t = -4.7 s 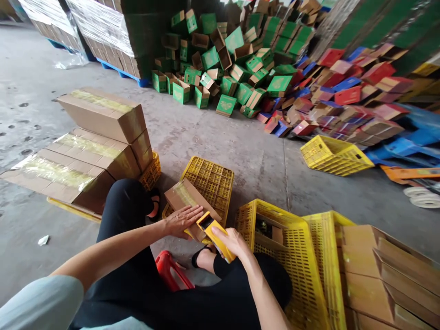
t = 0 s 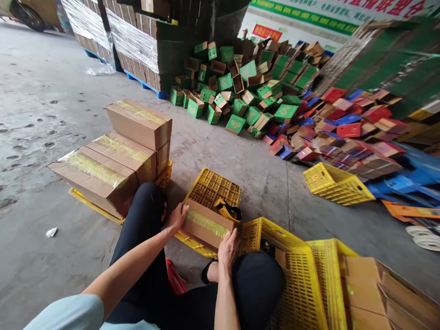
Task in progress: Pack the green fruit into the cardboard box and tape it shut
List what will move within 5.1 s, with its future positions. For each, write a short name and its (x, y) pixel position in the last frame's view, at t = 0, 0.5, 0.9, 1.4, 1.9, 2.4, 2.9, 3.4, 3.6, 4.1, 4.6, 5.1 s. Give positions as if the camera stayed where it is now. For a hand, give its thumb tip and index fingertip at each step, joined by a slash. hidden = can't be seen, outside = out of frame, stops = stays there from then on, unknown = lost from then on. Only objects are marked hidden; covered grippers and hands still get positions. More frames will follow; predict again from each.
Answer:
brown cardboard box: (206, 226) (206, 225) (209, 225) (210, 230) (212, 232) (212, 232) (212, 233) (212, 234) (212, 233) (210, 232) (213, 232) (215, 231)
left hand: (188, 206)/(188, 203) (183, 199)/(187, 206) (181, 198)/(187, 207) (192, 212)/(193, 204) (196, 218)/(195, 206) (204, 232)/(207, 218) (206, 236)/(210, 222) (206, 235)/(209, 218) (208, 240)/(211, 223) (212, 250)/(216, 233) (198, 238)/(198, 218) (198, 232)/(200, 214)
right hand: (230, 228)/(234, 227) (185, 215)/(188, 206) (185, 212)/(186, 201) (187, 227)/(188, 212) (206, 237)/(209, 226) (224, 241)/(228, 233) (221, 238)/(223, 229) (235, 240)/(238, 235) (223, 233)/(239, 237) (230, 240)/(235, 237) (236, 244)/(234, 243) (196, 235)/(197, 221)

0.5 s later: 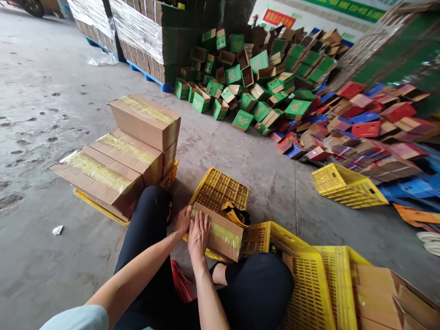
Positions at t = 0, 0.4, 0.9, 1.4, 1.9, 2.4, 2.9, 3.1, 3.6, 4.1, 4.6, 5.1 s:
brown cardboard box: (214, 233) (217, 233) (219, 239) stops
left hand: (191, 204)/(194, 211) (188, 203)/(194, 212) (201, 220)/(201, 209) (203, 226)/(203, 212) (212, 240)/(215, 225) (214, 245)/(218, 230) (215, 244)/(217, 226) (217, 249)/(220, 231) (220, 260)/(224, 241) (206, 247)/(206, 225) (207, 241)/(208, 222) (210, 245)/(209, 224)
right hand: (192, 221)/(196, 211) (192, 219)/(193, 207) (195, 234)/(196, 218) (215, 246)/(217, 234) (234, 251)/(237, 241) (230, 248)/(232, 236) (245, 250)/(247, 244) (233, 243)/(248, 246) (240, 250)/(244, 245) (246, 255)/(243, 251) (204, 244)/(205, 228) (235, 255)/(238, 243)

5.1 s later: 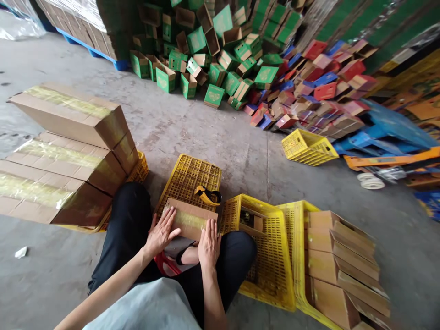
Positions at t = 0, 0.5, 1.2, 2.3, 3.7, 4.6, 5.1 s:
left hand: (179, 228)/(177, 210) (190, 229)/(193, 216) (167, 217)/(172, 203) (172, 232)/(180, 218) (161, 237)/(172, 217) (176, 240)/(188, 222) (163, 238)/(169, 215)
right hand: (205, 231)/(209, 219) (196, 227)/(197, 215) (179, 220)/(181, 209) (199, 242)/(204, 230) (203, 240)/(205, 230) (207, 228)/(208, 224) (194, 235)/(202, 225)

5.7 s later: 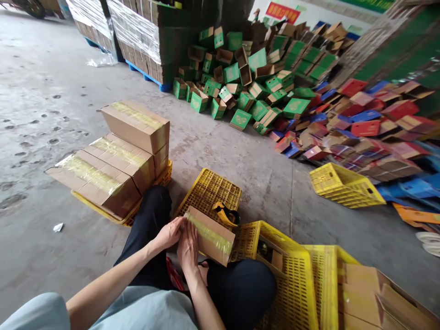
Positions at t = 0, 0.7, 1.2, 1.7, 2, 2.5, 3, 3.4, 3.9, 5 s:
left hand: (176, 232)/(186, 219) (181, 230)/(188, 214) (195, 237)/(194, 217) (196, 237)/(195, 219) (197, 236)/(196, 218) (197, 235)/(203, 225) (189, 239)/(191, 222) (186, 226)/(189, 220) (195, 232)/(195, 220) (199, 244)/(200, 225)

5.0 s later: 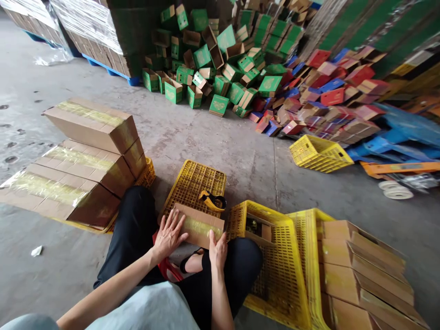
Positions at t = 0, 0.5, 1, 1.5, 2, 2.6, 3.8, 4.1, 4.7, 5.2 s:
brown cardboard box: (197, 227) (196, 226) (196, 226) (195, 226) (195, 226) (191, 233) (176, 229) (175, 230) (179, 219) (183, 212)
left hand: (187, 233)/(186, 216) (203, 244)/(203, 221) (182, 224)/(181, 208) (180, 221)/(179, 205) (178, 220)/(178, 207) (170, 219)/(175, 212) (167, 214)/(177, 206) (171, 201)/(179, 204) (179, 188)/(178, 197) (180, 185)/(184, 182)
right hand: (212, 229)/(222, 231) (221, 225)/(219, 228) (220, 231)/(224, 226) (188, 225)/(192, 216) (203, 235)/(215, 228) (205, 243)/(220, 229) (180, 228)/(181, 212) (187, 219)/(190, 206) (192, 200)/(191, 199) (193, 194)/(193, 194)

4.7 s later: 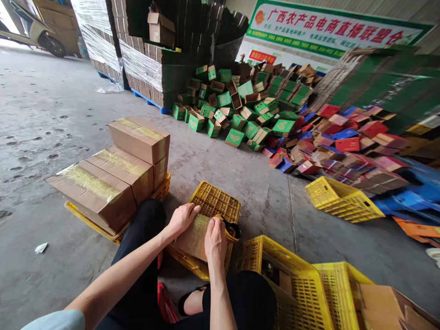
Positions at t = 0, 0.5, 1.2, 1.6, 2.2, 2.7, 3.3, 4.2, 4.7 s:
brown cardboard box: (196, 237) (198, 232) (200, 236) (201, 234) (198, 233) (196, 232) (199, 237) (199, 232) (209, 234)
left hand: (200, 205)/(197, 215) (199, 202)/(202, 200) (204, 206)/(210, 196) (198, 234)/(204, 215) (189, 239)/(196, 218) (188, 220)/(190, 204) (196, 228)/(201, 219) (191, 225)/(197, 219) (177, 223)/(186, 225)
right hand: (213, 219)/(209, 219) (212, 213)/(210, 214) (199, 241)/(204, 224) (201, 241)/(206, 224) (200, 221)/(199, 207) (188, 235)/(193, 217) (186, 257)/(191, 237) (191, 244)/(195, 226) (224, 240)/(231, 228)

